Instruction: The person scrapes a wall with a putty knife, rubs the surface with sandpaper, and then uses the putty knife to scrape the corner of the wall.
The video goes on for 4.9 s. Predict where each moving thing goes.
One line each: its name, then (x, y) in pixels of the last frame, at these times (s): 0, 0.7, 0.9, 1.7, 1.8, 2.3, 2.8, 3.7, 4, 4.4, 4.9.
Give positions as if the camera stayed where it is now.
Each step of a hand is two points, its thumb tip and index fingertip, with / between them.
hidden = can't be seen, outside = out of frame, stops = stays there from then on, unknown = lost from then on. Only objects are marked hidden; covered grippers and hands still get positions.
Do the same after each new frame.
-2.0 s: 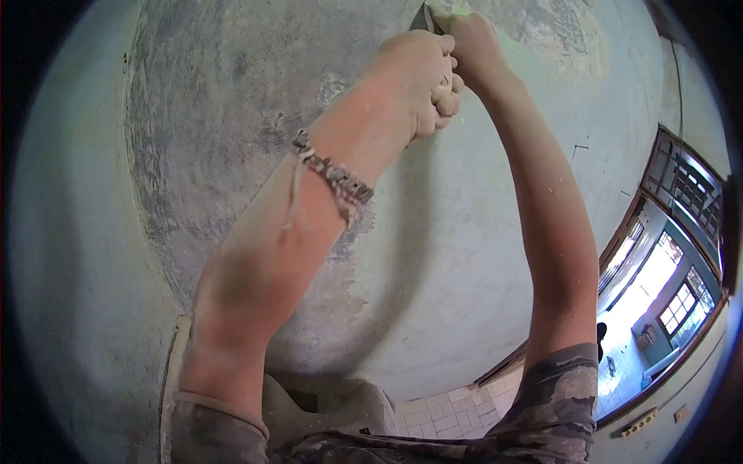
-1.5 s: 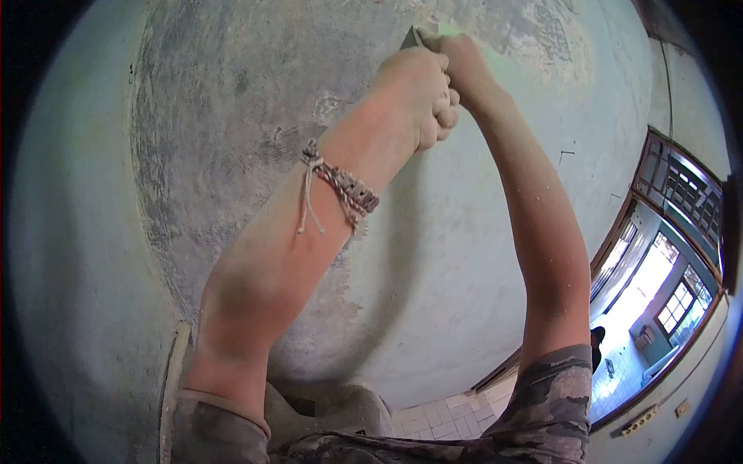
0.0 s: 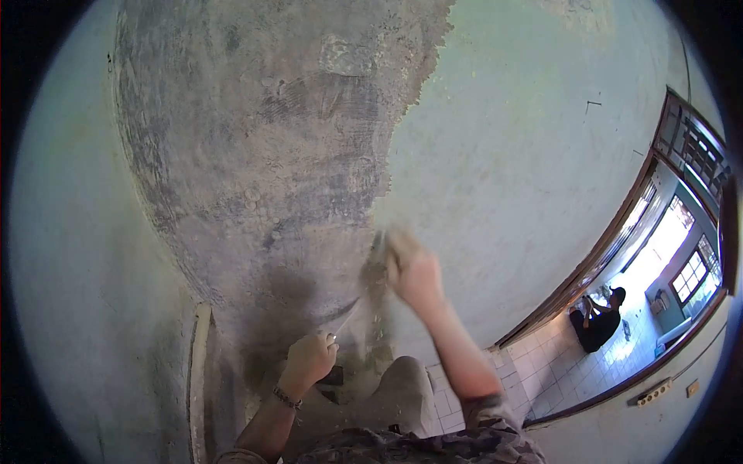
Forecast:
putty knife with wooden handle: (341, 325) (311, 321) (323, 323) (265, 345) (264, 345) (271, 340) (247, 283) (246, 79) (242, 78) (236, 76) (233, 78)
dark sandpaper sheet: (331, 376) (331, 376) (331, 376) (322, 370) (324, 370) (330, 366) (338, 321) (404, 48) outside outside outside
left hand: (337, 344)/(328, 343) (306, 322)/(298, 320) (324, 317)/(317, 313) (256, 329)/(241, 323) (252, 329)/(239, 321) (265, 326)/(255, 319) (262, 266)/(253, 271) (285, 2)/(270, 17) (286, 1)/(268, 15) outside/(265, 14) outside/(264, 12)
right hand: (392, 252)/(388, 228) (359, 297)/(360, 272) (330, 338)/(331, 316) (331, 381)/(326, 366) (331, 381)/(327, 362) (336, 364)/(334, 372) (349, 331)/(344, 324) (361, 62)/(395, 22) outside outside outside

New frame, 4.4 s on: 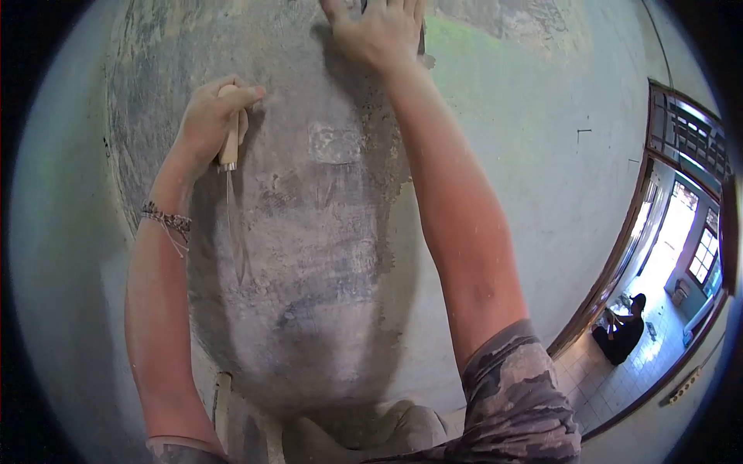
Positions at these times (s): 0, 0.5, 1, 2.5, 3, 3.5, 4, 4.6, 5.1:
putty knife with wooden handle: (229, 176) (226, 178) (226, 178) (251, 171) (240, 170) (242, 170) (245, 172) stops
dark sandpaper sheet: (406, 21) (372, 53) (358, 66) (364, 70) (364, 57) (364, 46) (355, 51) (342, 59) (360, 24)
left hand: (261, 88)/(246, 107) (254, 88)/(246, 104) (250, 86)/(246, 101) (249, 85)/(248, 101) (246, 88)/(247, 100) (247, 89)/(247, 101) (246, 95)/(246, 106) (241, 96)/(243, 106) (242, 103)/(243, 111)
right hand: outside (312, 74)/(377, 33) (283, 63)/(357, 18) (327, 71)/(369, 23) outside (317, 39)/outside (323, 1)/outside (303, 66)/(339, 3) outside

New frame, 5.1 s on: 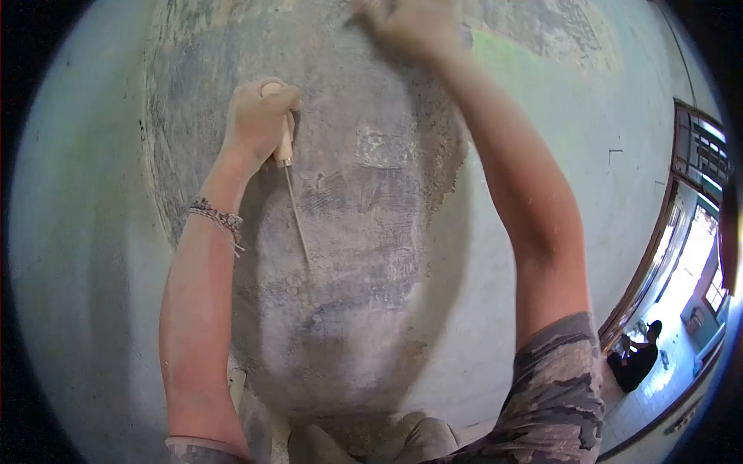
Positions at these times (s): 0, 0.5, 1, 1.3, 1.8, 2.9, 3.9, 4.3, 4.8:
dark sandpaper sheet: (419, 31) (434, 9) outside (428, 35) hidden hidden hidden (411, 20) (404, 28)
left hand: (292, 98)/(292, 107) (285, 94)/(282, 108) (287, 95)/(286, 107) (286, 91)/(284, 106) (289, 94)/(288, 105) (285, 89)/(286, 101) (282, 93)/(283, 105) (283, 94)/(283, 108) (287, 106)/(284, 122)
right hand: outside outside (379, 7)/outside (380, 52)/(410, 5) (383, 52)/(413, 7) (402, 5)/outside outside (369, 20)/outside (350, 35)/outside

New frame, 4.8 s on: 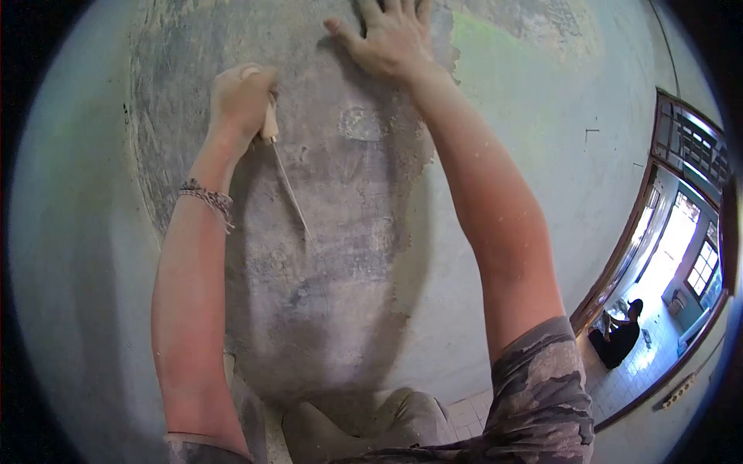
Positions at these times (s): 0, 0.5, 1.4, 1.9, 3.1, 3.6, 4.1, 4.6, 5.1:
putty knife with wooden handle: (275, 151) (270, 152) (277, 154) (319, 121) hidden (211, 124) (225, 138) (237, 143) (237, 140)
dark sandpaper sheet: (389, 9) (394, 22) (404, 47) (413, 144) (420, 143) (422, 1) (430, 10) (435, 17) outside
left hand: (274, 82)/(270, 97) (269, 79)/(263, 97) (274, 75)/(266, 91) (344, 42)/(330, 33) (426, 56)/(406, 6) (383, 60)/outside (383, 62)/(359, 2) (372, 65)/(355, 5) (376, 64)/(360, 4)
right hand: (337, 15)/outside outside (351, 61)/(381, 15) (369, 164)/(388, 124) (394, 162)/(413, 127) outside (402, 6)/outside (409, 36)/outside outside

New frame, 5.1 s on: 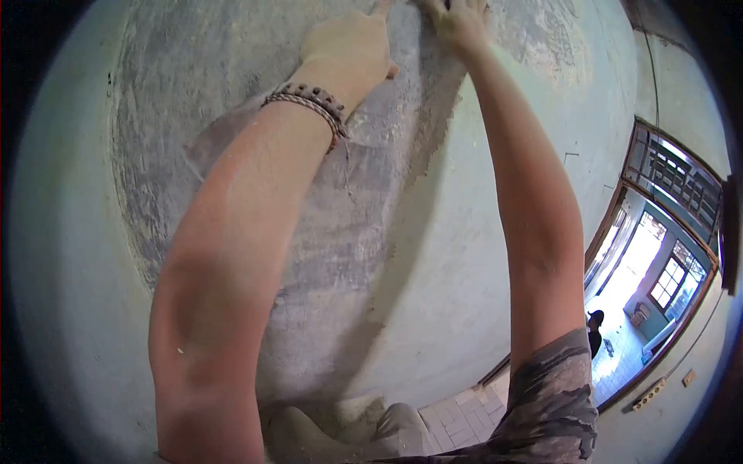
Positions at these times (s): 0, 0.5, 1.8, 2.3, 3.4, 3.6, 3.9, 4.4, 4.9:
putty knife with wooden handle: (229, 130) (222, 122) (211, 141) (206, 126) (328, 335) (340, 351) (345, 367) (394, 373) (377, 361)
dark sandpaper sheet: (455, 6) (428, 9) hidden (431, 81) (340, 343) (326, 370) (326, 404) (281, 403) (281, 403)
left hand: (390, 69)/(384, 6) (387, 66)/(365, 9) (389, 63)/outside (406, 78)/(387, 1) (361, 323)/(351, 310) (354, 334)/(348, 345) (354, 352)/(352, 365) (399, 403)/(396, 402) (373, 363)/(377, 361)
right hand: outside outside outside (400, 115)/(431, 70) (347, 368)/(346, 343) (334, 390)/(328, 367) (326, 416)/(317, 401) (394, 376)/(377, 380) (385, 377)/(366, 383)

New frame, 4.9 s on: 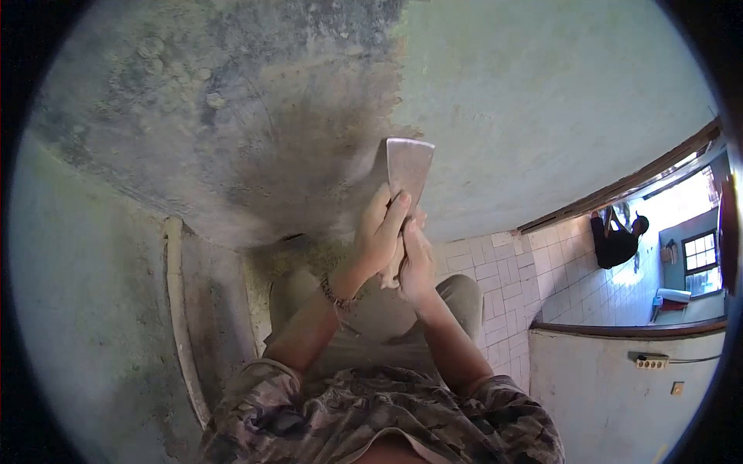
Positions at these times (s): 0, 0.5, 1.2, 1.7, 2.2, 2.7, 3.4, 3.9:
putty knife with wooden handle: (405, 195) (400, 181) (412, 151) (382, 169) (405, 178) (410, 188) (405, 175) (434, 138)
left hand: (398, 197)/(405, 193) (398, 171)/(400, 189) (404, 168)/(401, 181) (374, 167)/(369, 180) (405, 160)/(403, 170) (412, 162)/(415, 174) (407, 146)/(412, 159) (433, 117)/(435, 130)
right hand: (414, 224)/(384, 229) (403, 205)/(378, 211) (412, 179)/(390, 191) (382, 199)/(367, 181) (408, 213)/(393, 191) (409, 212)/(402, 189) (404, 207)/(400, 179) (433, 179)/(420, 150)

